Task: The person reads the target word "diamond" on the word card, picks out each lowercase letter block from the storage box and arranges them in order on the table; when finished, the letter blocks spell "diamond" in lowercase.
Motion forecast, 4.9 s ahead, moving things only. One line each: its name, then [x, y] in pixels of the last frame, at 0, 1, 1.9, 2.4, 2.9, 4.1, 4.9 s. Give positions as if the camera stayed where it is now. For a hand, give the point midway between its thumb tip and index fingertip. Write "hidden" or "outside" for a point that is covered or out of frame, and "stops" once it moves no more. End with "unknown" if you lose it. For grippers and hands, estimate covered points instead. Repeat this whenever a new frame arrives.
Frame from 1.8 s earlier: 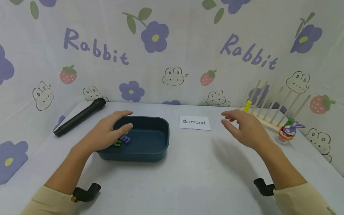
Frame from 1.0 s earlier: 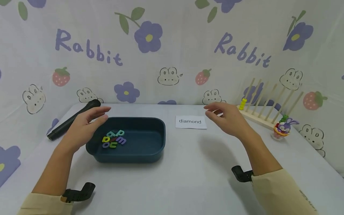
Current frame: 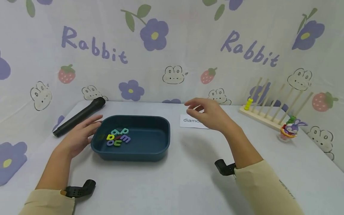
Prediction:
right hand: [189, 109] [159, 108] [146, 107] [136, 111] [132, 117] [130, 128] [134, 131]

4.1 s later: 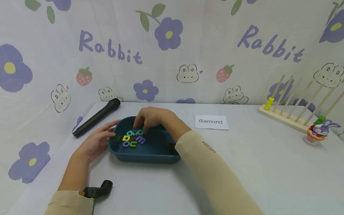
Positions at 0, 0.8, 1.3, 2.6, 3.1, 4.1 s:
teal letter d block: [139, 132] [143, 133] [144, 134] [143, 135] [142, 132] [140, 123]

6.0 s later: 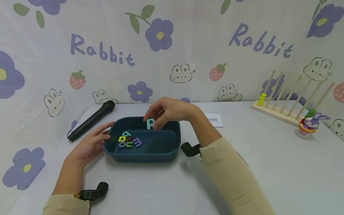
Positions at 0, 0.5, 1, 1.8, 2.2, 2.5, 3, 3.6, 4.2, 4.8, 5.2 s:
teal letter d block: [150, 124] [156, 125] [166, 125] [181, 128] [189, 128] [193, 130] [195, 133] stops
right hand: [154, 123] [160, 125] [169, 124] [183, 127] [190, 128] [194, 129] [197, 131] [197, 133] [197, 134] stops

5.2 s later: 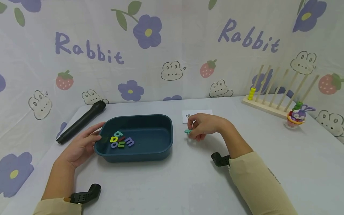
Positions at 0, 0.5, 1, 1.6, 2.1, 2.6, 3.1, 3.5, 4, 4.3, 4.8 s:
teal letter d block: [188, 131] [188, 133] [187, 134] [188, 131] [189, 131] [189, 133] [187, 137] [188, 139] stops

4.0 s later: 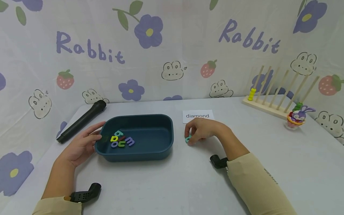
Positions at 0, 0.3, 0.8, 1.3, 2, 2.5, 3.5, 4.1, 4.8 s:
right hand: [189, 138] [189, 138] [189, 132] [186, 121] [169, 114] [153, 116] [132, 119] [131, 128] [129, 135]

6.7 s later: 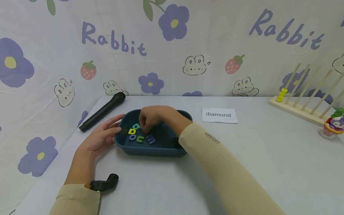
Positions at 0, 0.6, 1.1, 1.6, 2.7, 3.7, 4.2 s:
dark red letter i block: hidden hidden [142, 109] [154, 102] [176, 103] [195, 110] [206, 116]
right hand: [151, 130] [148, 120] [147, 110] [158, 106] [178, 105] [196, 113] [207, 119]

